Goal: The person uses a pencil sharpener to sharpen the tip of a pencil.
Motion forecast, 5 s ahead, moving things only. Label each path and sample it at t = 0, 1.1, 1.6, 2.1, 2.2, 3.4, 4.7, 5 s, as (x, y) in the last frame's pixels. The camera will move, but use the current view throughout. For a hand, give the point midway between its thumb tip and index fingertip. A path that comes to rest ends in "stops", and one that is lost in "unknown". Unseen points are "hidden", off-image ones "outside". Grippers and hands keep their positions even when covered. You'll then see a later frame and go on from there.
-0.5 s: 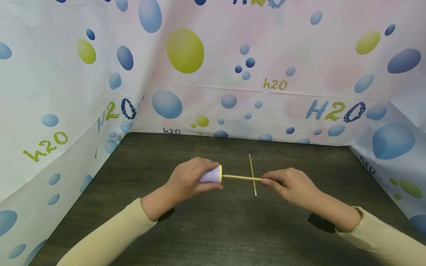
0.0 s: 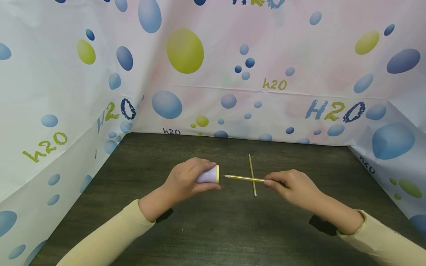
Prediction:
lavender pencil sharpener with yellow lid: (208, 174) (200, 176) stops
yellow pencil with eraser: (252, 180) (253, 175) (252, 180) (245, 177) (245, 177) (233, 168) (227, 173) (226, 174)
left hand: (218, 177) (207, 177) stops
right hand: (263, 184) (256, 183) (249, 184) (243, 179) (243, 179) (232, 169) (225, 173) (225, 175)

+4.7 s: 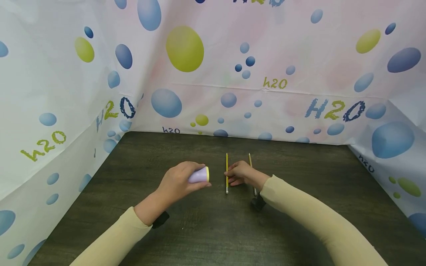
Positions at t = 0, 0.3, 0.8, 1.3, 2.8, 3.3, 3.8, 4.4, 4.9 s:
lavender pencil sharpener with yellow lid: (199, 175) (199, 175) (197, 175) (196, 174) (189, 155) (193, 141) (198, 134) (204, 137) (204, 144)
left hand: (206, 177) (206, 178) (204, 176) (202, 176) (196, 156) (197, 140) (199, 132) (205, 135) (204, 142)
right hand: (225, 172) (225, 174) (225, 174) (227, 178) (226, 205) stops

